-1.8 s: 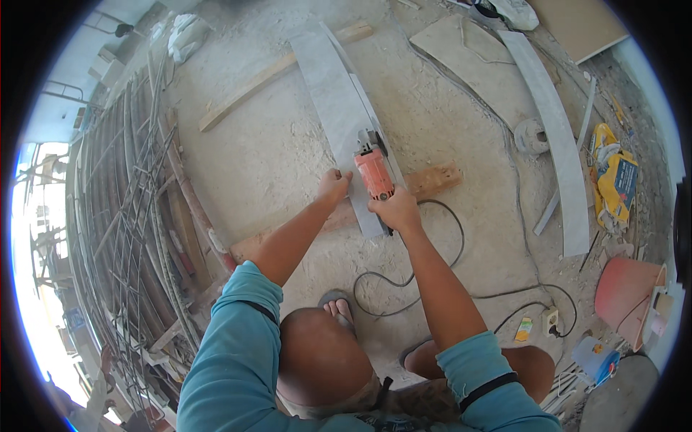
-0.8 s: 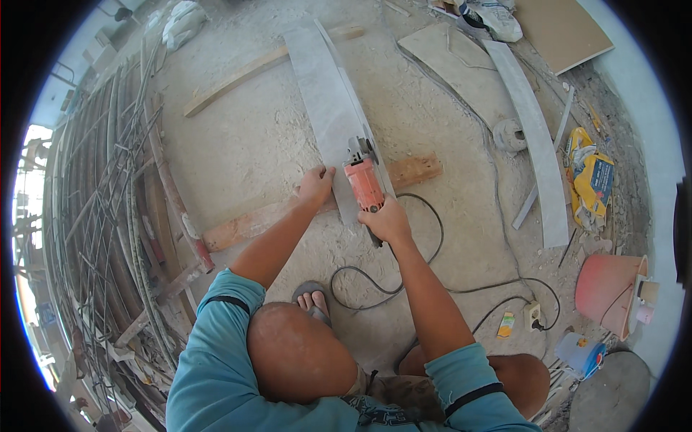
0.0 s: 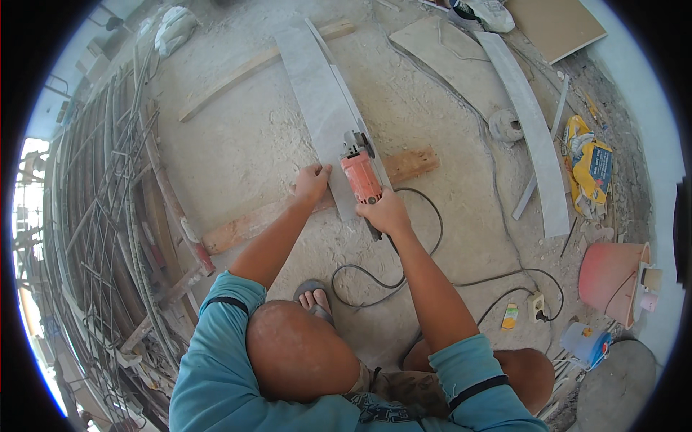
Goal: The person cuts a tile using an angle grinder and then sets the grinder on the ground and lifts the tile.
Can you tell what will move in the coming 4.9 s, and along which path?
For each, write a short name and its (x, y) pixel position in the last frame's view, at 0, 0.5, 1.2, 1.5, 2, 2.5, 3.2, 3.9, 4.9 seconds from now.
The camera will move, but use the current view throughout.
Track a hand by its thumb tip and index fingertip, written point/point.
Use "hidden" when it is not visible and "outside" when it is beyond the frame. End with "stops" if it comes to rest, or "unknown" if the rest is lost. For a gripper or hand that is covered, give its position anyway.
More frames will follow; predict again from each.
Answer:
orange angle grinder: (361, 171) (362, 175) (362, 181) (363, 179) (361, 184) (364, 188) (366, 197) (365, 198) (372, 214)
long gray tile plank: (321, 104) (325, 103) (328, 104) (330, 105) (328, 107) (330, 109) (332, 111) stops
left hand: (329, 166)/(325, 175) (328, 165)/(326, 176) (323, 164)/(323, 173) (325, 163)/(324, 170) (322, 162)/(321, 168) (323, 163)/(320, 168) (322, 162)/(319, 168) stops

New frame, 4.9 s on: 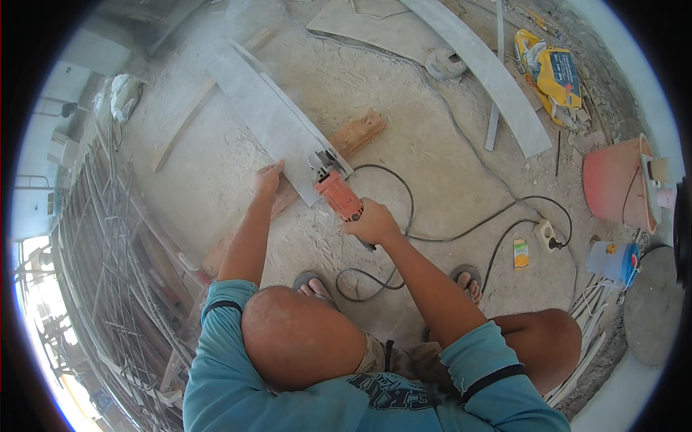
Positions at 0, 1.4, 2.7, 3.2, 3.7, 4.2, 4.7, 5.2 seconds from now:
orange angle grinder: (337, 192) (345, 200) (396, 144) (293, 108) (196, 158) (227, 149) (260, 140) (405, 128)
left hand: (281, 161)/(281, 166) (282, 161)/(280, 164) (254, 177)/(255, 178) (315, 138)/(318, 148) (199, 160)/(219, 151) (236, 145)/(245, 147) (276, 149)/(283, 147) (362, 197)/(345, 185)
right hand: (347, 229)/(359, 214) (355, 235)/(367, 222) (392, 192)/(397, 175) (295, 174)/(315, 147) (257, 233)/(241, 163) (283, 220)/(268, 160) (276, 204)/(275, 174) (398, 168)/(408, 150)

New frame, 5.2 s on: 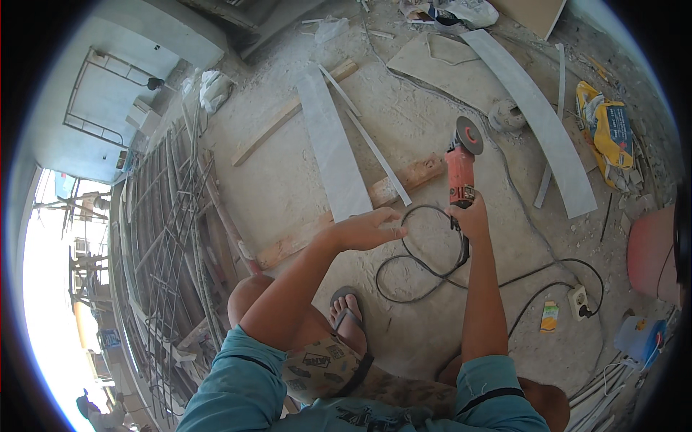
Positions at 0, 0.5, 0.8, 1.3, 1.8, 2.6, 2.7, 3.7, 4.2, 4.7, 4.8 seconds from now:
orange angle grinder: (462, 175) (479, 183) (477, 184) (476, 186) (473, 191) stops
long gray tile plank: (330, 143) (330, 143) (330, 143) (330, 143) (322, 153) (329, 143) (329, 142) (333, 146) (313, 138) (218, 197) (212, 205)
left hand: (406, 230)/(397, 218) (395, 266)/(388, 244) (397, 276)/(390, 257) (397, 282)/(388, 265) (388, 282)/(372, 270) (391, 259)/(377, 245) (391, 259)/(377, 244) (292, 159)/(321, 171) (247, 147)/(268, 143) (199, 170)/(213, 171) (192, 181)/(208, 179)
right hand: (449, 211)/(462, 196) (470, 220)/(486, 208) (470, 221)/(487, 208) (474, 208)/(496, 199) (354, 225)/(361, 230) (359, 201)/(368, 201) (360, 201)/(369, 201) (335, 230)/(346, 206) (368, 269)/(365, 242) (484, 235)/(490, 211) (555, 205)/(575, 208)

